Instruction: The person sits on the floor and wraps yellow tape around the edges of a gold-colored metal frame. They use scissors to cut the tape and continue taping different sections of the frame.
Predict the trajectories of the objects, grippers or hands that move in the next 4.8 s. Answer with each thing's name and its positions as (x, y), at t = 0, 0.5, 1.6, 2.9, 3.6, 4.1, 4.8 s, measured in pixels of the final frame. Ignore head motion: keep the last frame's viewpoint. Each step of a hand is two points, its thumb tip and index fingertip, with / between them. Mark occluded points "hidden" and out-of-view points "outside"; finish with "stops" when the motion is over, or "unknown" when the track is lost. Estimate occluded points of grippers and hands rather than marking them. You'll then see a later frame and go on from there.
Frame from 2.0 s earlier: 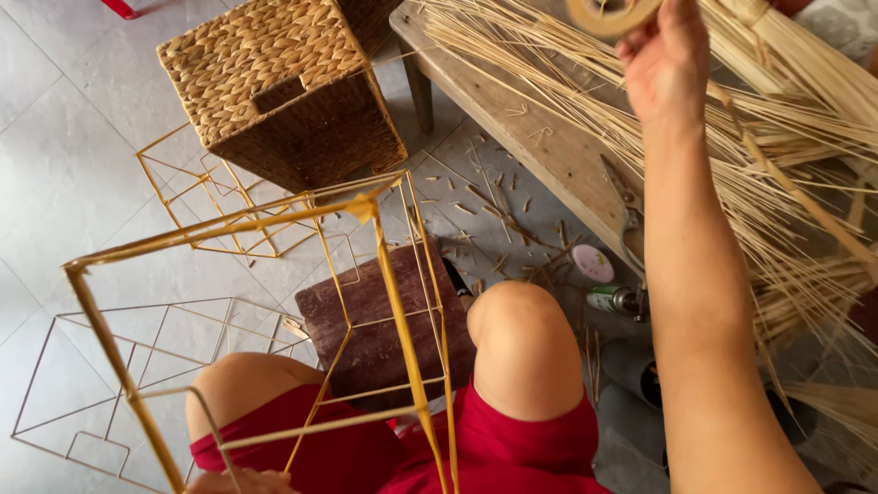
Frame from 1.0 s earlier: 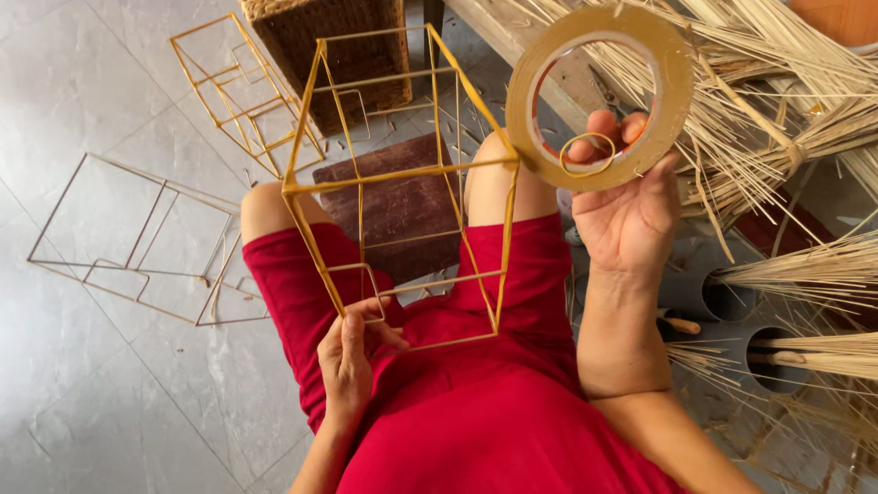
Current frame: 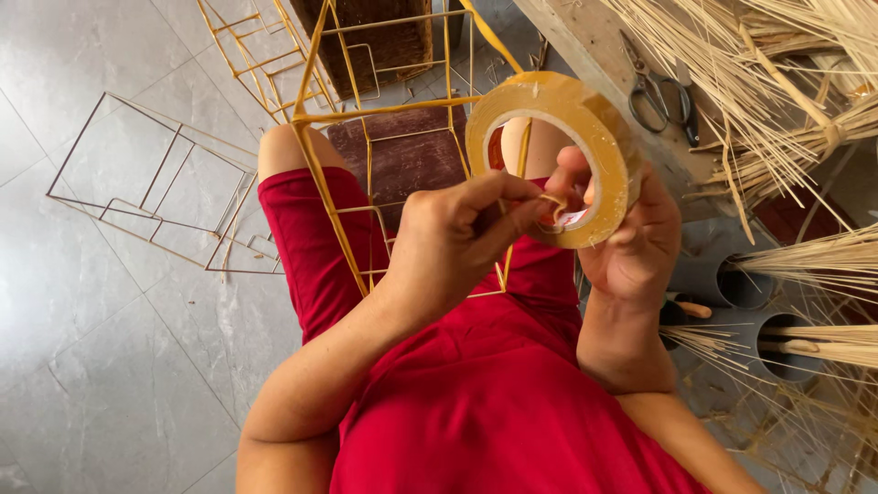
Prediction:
roll of yellow tape: (551, 159) (696, 145) (481, 216) (481, 253) (474, 235) (485, 239) (459, 262)
yellow rubber band: (551, 209) (591, 288) hidden hidden hidden hidden hidden
left hand: (540, 207)/(539, 188) (587, 305)/(587, 291) (439, 292)/(462, 246) (457, 298)/(477, 263) (421, 277)/(447, 236) (454, 296)/(460, 257) (466, 347)/(462, 287)
right hand: (625, 234)/(594, 184) (714, 248)/(714, 199) (553, 217)/(555, 155) (479, 224)/(492, 214) (659, 155)/(645, 151) (518, 220)/(522, 174) (450, 319)/(464, 227)

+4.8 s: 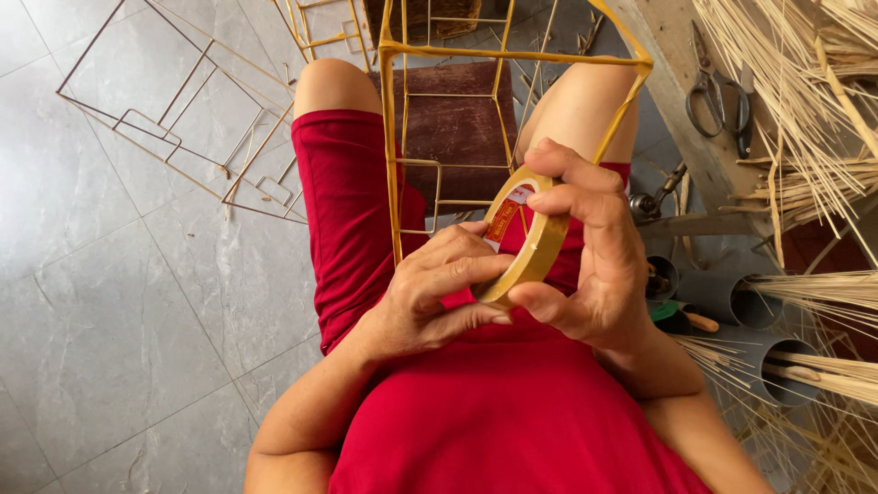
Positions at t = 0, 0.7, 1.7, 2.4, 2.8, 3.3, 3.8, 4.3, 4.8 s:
roll of yellow tape: (523, 236) (493, 238) (475, 242) (474, 236) (475, 236) (475, 236) (469, 256) (512, 235) (512, 225)
left hand: (506, 324)/(514, 262) (482, 314)/(504, 268) (464, 320)/(486, 272) (461, 314)/(483, 265) (459, 321)/(476, 262) (451, 323)/(467, 260) (423, 320)/(455, 267) (429, 245)/(426, 206) (468, 250)/(450, 232)
right hand: (518, 294)/(543, 200) (546, 277)/(538, 252) (538, 275)/(526, 258) (556, 240)/(529, 248) (548, 248)/(513, 245) (539, 269)/(516, 246) (539, 273)/(528, 206) (565, 283)/(566, 238) (509, 293)/(541, 258)

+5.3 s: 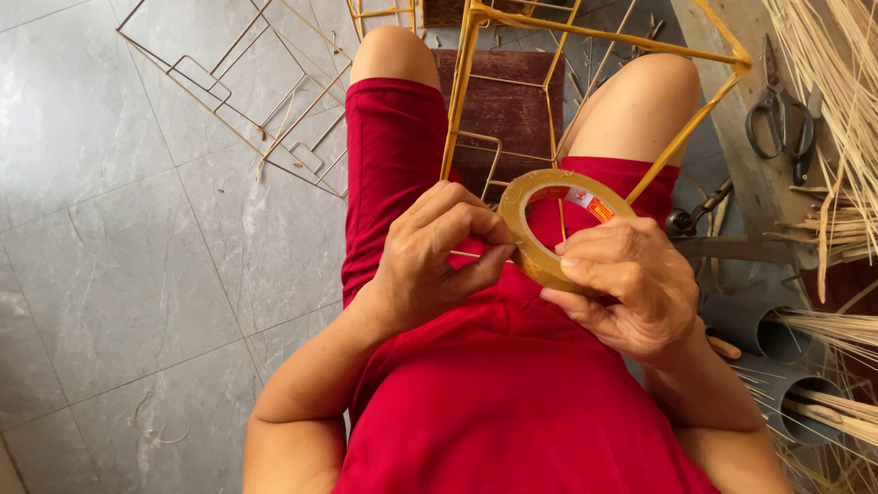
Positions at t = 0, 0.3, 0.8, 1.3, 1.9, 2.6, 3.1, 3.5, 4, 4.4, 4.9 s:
roll of yellow tape: (567, 231) (572, 235) (589, 232) (599, 260) (597, 239) (733, 255) (684, 192) (655, 149) (652, 135) (648, 141) (683, 156)
gold metal box frame with taped edges: (576, 80) (576, 80) (576, 80) (576, 80) (575, 88) (581, 100) (580, 103) (562, 84) (586, 67) (576, 70) (584, 66)
left hand: (506, 245)/(496, 234) (515, 257)/(498, 247) (525, 264)/(512, 243) (482, 214)/(468, 211) (490, 189)/(493, 174) (485, 163)/(490, 177) (484, 157)/(487, 176) (474, 149)/(476, 155) (551, 162)/(595, 119) (565, 161)/(569, 151) (572, 169)/(583, 155)
right hand: (537, 290)/(574, 267) (549, 298)/(590, 273) (550, 299)/(592, 277) (621, 310)/(629, 265) (605, 263)/(618, 234) (709, 304)/(741, 261) (658, 241)/(681, 205) (634, 188)/(645, 149) (642, 171)/(652, 142) (635, 180)/(640, 146) (650, 191)/(663, 164)

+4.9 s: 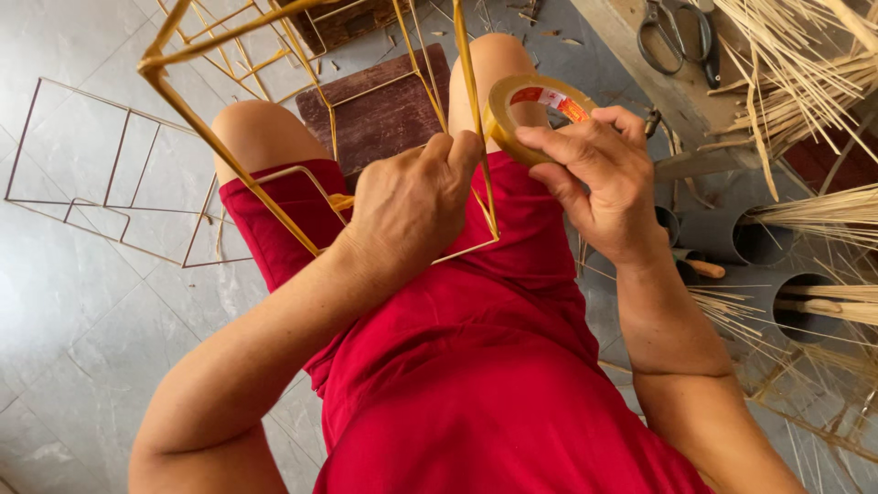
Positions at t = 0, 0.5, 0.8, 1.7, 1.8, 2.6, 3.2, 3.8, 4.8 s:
roll of yellow tape: (545, 119) (573, 139) (569, 117) (576, 134) (577, 127) (590, 116) outside (16, 295) (367, 309)
gold metal box frame with taped edges: (350, 103) (343, 94) (330, 103) (341, 95) (346, 86) (349, 78) (391, 99) (420, 69) (368, 32)
large dark metal scissors: (665, 22) (665, 22) (665, 22) (701, 102) (683, 195) (537, 205) (579, 94) (561, 160) (630, 175)
left hand: (451, 168)/(456, 150) (543, 135)/(534, 115) (491, 145)/(508, 131) (530, 113)/(542, 101) (529, 107)/(541, 93) (532, 106)/(547, 84) outside (92, 328)/(58, 313) (322, 422)/(331, 361)
right hand: (529, 164)/(528, 135) (556, 159)/(587, 114) (669, 42)/(668, 33) (677, 122)/(689, 74) (649, 224)/(634, 174) (527, 236)/(511, 192) (503, 129)/(535, 86) (510, 183)/(520, 133) (593, 175)/(556, 121)

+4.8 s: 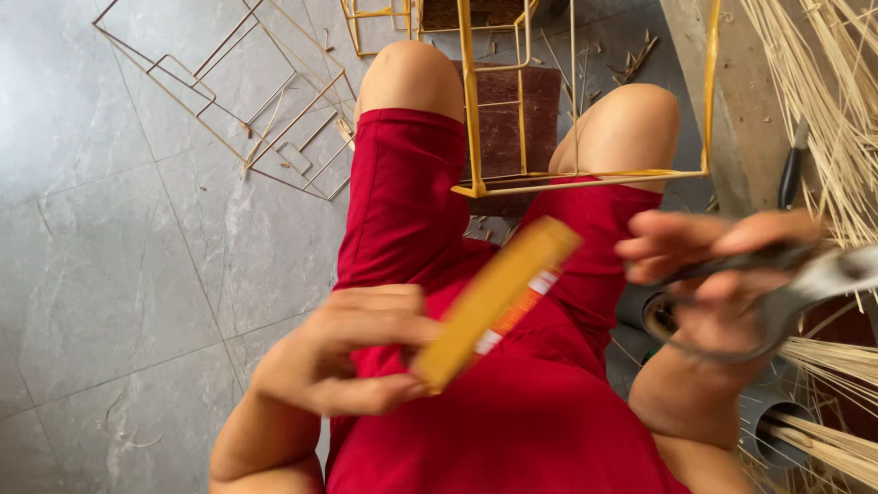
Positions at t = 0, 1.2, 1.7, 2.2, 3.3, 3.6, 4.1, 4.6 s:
roll of yellow tape: (497, 305) (604, 239) (697, 235) (693, 175) (642, 169) (652, 165) (687, 180) (690, 165)
gold metal box frame with taped edges: (583, 75) (570, 81) (549, 111) (536, 105) (537, 91) (546, 80) (525, 45) (494, 49)
large dark metal scissors: (782, 288) (757, 287) (792, 271) (793, 191) (752, 173) (751, 179) (755, 179) (759, 247)
left hand: (419, 387)/(452, 338) (450, 216)/(443, 201) (480, 204)/(469, 196) (474, 199)/(474, 176) (621, 200)/(625, 174) (650, 186)/(642, 179) (692, 170)/(679, 152) (626, 170)/(633, 149)
right hand: (732, 272)/(707, 215) (701, 308)/(715, 236) (735, 268)/(751, 221) (713, 201)/(743, 166) (682, 195)/(692, 169) (686, 193)/(700, 171) (688, 191)/(719, 160) (686, 260)/(726, 221)

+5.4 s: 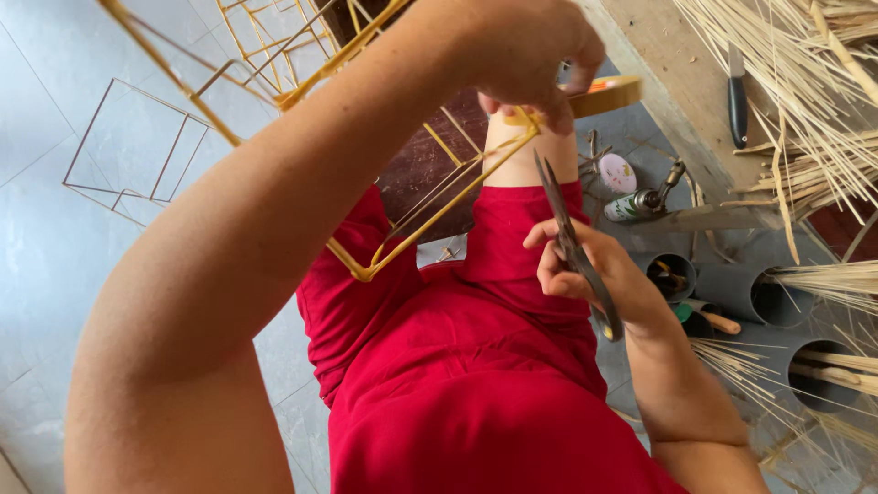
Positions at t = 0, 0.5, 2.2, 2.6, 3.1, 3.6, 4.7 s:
roll of yellow tape: (590, 99) (656, 98) hidden (143, 179) (221, 220) (278, 201) (235, 247)
gold metal box frame with taped edges: (343, 117) (355, 118) (402, 93) (410, 94) (406, 112) (401, 131) (406, 127)
large dark metal scissors: (573, 247) (597, 222) (488, 173) (504, 151) (506, 103) (510, 51) (553, 112)
left hand: (561, 135)/(561, 101) (579, 134)/(612, 86) unknown
right hand: (548, 290)/(533, 246) (569, 258)/(555, 222) (457, 159)/(458, 151) (466, 144)/(475, 139) unknown

